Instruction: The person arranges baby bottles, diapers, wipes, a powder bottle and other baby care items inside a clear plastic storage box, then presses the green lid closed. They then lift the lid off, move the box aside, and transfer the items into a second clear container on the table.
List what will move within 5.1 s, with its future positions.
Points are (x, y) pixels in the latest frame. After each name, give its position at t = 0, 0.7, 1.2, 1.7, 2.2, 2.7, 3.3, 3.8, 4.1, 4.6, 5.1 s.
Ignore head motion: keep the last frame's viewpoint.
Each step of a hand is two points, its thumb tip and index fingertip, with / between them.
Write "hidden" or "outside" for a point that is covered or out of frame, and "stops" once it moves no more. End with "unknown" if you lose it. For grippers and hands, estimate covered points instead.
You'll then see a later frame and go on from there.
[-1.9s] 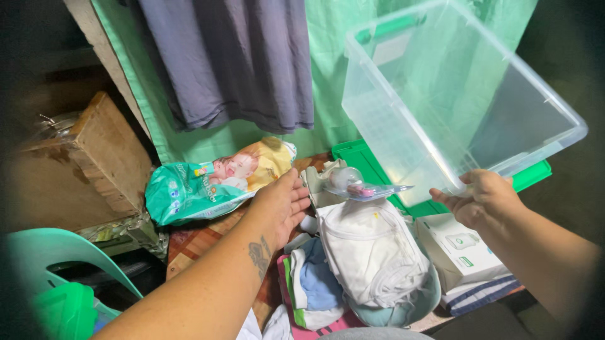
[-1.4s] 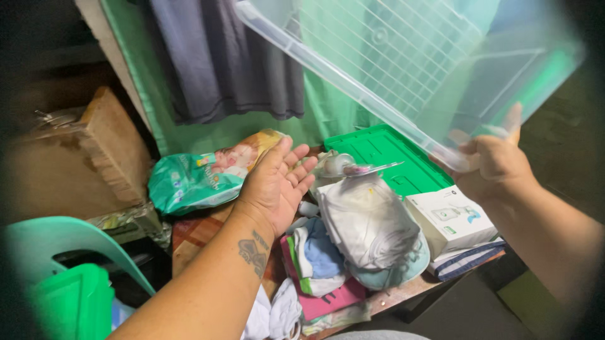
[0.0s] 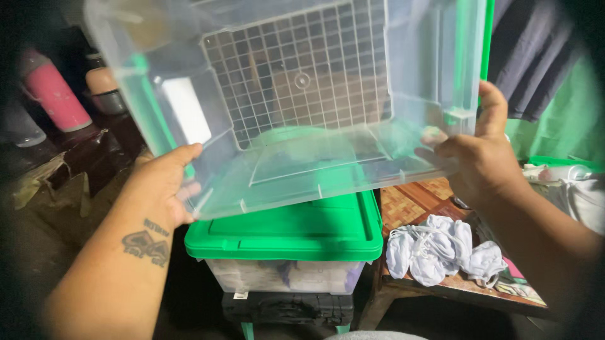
clear plastic storage box with green latches: (298, 94) (281, 43) (256, 88) (271, 96) (286, 161) (288, 164) (286, 159) (285, 162) (286, 158) (307, 138) (451, 99)
left hand: (196, 155)/(177, 151) (127, 106)/(70, 94) (94, 105)/(51, 102) (149, 135)/(135, 143) (170, 133)/(168, 134) (179, 114)/(162, 112) (272, 145)/(248, 129) (278, 168)/(255, 132) (254, 187)/(252, 162) (288, 127)/(304, 121) (410, 84)/(401, 64)
right hand: (438, 147)/(467, 80) (418, 94)/(442, 74) (398, 122)/(399, 91) (402, 109)/(404, 109) (396, 127)/(398, 124) (399, 115)/(410, 110) (330, 148)/(347, 122) (323, 158)/(343, 139) (339, 183)/(343, 148) (529, 106)/(548, 82) (471, 221)/(469, 215)

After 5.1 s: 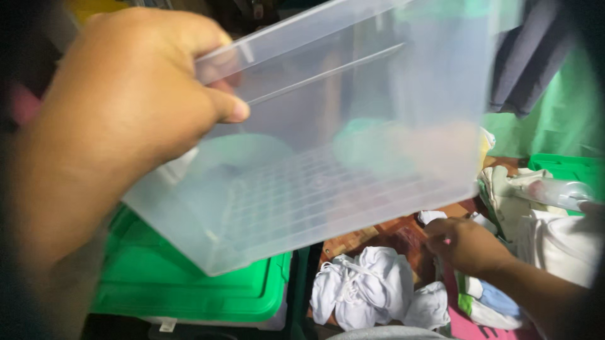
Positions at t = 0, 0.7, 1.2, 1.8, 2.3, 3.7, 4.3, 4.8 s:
clear plastic storage box with green latches: (317, 127) (471, 116) (450, 116) (432, 143) (444, 136) (421, 174) stops
small white baby socks: (437, 218) (470, 220) (458, 225) (463, 231) (424, 222) (484, 159) (482, 163) (598, 130)
left hand: (240, 115)/(228, 84) (391, 94)/(379, 69) (393, 97)/(385, 80) (400, 147)/(399, 132) (400, 157)/(406, 155) (356, 164)/(341, 135) (325, 177)/(333, 133) (332, 166)/(336, 136)
right hand: (431, 243)/(432, 233) (434, 249)/(428, 227) (436, 255)/(425, 236) (443, 260)/(449, 230) (446, 242)/(431, 231) (478, 189)/(480, 166) (478, 187)/(480, 169) (580, 133)/(603, 122)

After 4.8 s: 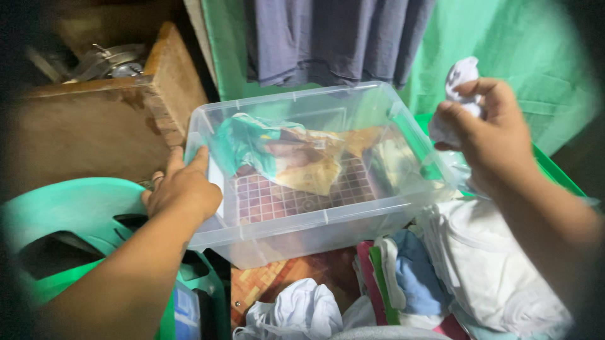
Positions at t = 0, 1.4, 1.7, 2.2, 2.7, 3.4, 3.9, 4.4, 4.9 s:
white manual breast pump box: hidden (602, 261) (602, 261) (602, 261) (585, 265) (598, 287) (598, 275) outside outside
left hand: (206, 189)/(202, 147) (321, 280)/(248, 273) (370, 251)/(339, 232) (562, 126)/(567, 144) (582, 140)/(579, 139) outside outside outside outside
right hand: (444, 106)/(459, 90) (375, 271)/(353, 248) (475, 245)/(464, 221) outside outside outside/(596, 318) (592, 293)/(573, 287) outside outside

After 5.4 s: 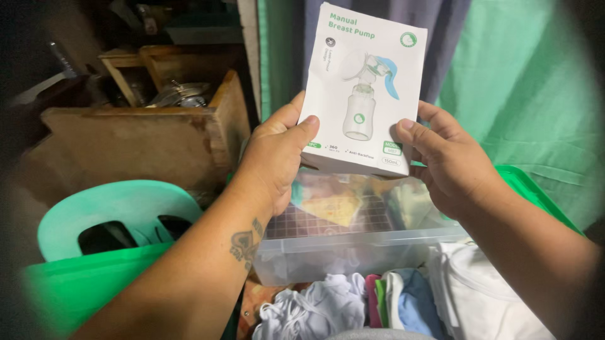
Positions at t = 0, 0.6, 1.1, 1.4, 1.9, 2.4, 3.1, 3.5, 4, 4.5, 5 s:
white manual breast pump box: (363, 92) (301, 183) (279, 213) (278, 214) (324, 224) (308, 238) (301, 199) (300, 196) stops
packaged pink bottle brush: (498, 238) (498, 238) (498, 238) (498, 238) (498, 238) (498, 238) (498, 238) (498, 238) (498, 238) (498, 238) (518, 245)
left hand: (317, 119)/(317, 91) (250, 171)/(243, 166) (251, 192)/(244, 176) (251, 198)/(241, 177) (249, 200)/(240, 176) (250, 200)/(241, 176) (249, 201)/(240, 177) (252, 201)/(241, 176) (258, 207)/(242, 176) (307, 208)/(297, 186) (318, 201)/(303, 196)
right hand: (407, 122)/(403, 107) (309, 188)/(333, 164) (285, 236)/(295, 205) (293, 242)/(293, 238) (359, 216)/(343, 210) (330, 235)/(321, 233) (329, 185)/(334, 167) (340, 196)/(340, 196) (355, 195)/(368, 198) (438, 182)/(432, 173) (496, 234)/(516, 252)

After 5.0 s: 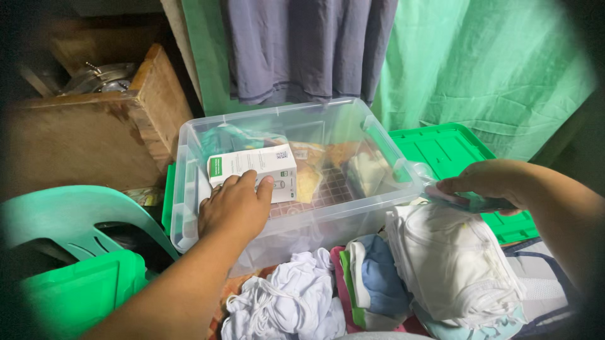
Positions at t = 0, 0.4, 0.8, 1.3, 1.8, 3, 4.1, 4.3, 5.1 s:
white manual breast pump box: (255, 173) (255, 173) (255, 173) (255, 173) (255, 173) (254, 178) (224, 182) (222, 180) (211, 173)
packaged pink bottle brush: (458, 195) (459, 161) (350, 101) (271, 106) (285, 96) (288, 140) (336, 196) (352, 188) (301, 152)
left hand: (266, 180)/(252, 177) (262, 182)/(252, 189) (258, 194)/(253, 195) (261, 174)/(249, 161) (251, 179)/(245, 159) (265, 191)/(277, 163) (201, 225)/(211, 219) (203, 220)/(211, 216) (288, 142)/(273, 109)
right hand: (440, 188)/(457, 201) (465, 162)/(479, 176) (392, 143)/(412, 121) (306, 144)/(325, 135) (304, 155)/(315, 129) (327, 166)/(331, 130) (324, 191)/(322, 181) (336, 173)/(337, 175) (345, 136)/(331, 146)

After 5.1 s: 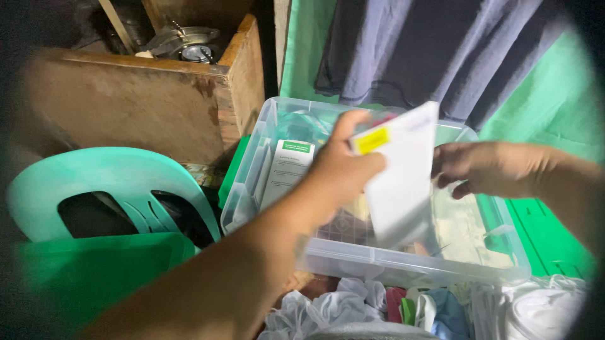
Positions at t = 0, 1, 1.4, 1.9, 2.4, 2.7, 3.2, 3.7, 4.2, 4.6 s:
white manual breast pump box: (286, 173) (291, 174) (292, 177) (294, 182) (294, 188) (290, 187) (287, 194) (287, 193) (290, 190) (293, 183)
packaged pink bottle brush: (397, 175) (341, 230) (340, 243) (340, 247) (336, 256) (327, 253) (342, 260) (343, 256) (331, 261) (327, 263)
left hand: (386, 161)/(373, 115) (267, 212)/(288, 215) (277, 208)/(306, 196) (270, 211)/(306, 175) (274, 208)/(307, 174) (297, 234)/(305, 185) (281, 230)/(262, 208) (276, 239)/(265, 206) (271, 207)/(270, 204) (276, 201)/(277, 198)
right hand: (447, 165)/(420, 169) (348, 240)/(319, 219) (305, 246)/(292, 225) (310, 243)/(296, 233) (297, 254)/(291, 242) (344, 231)/(337, 228) (380, 266)/(375, 267) (362, 263)/(362, 263) (270, 252)/(273, 288) (268, 268)/(267, 280)

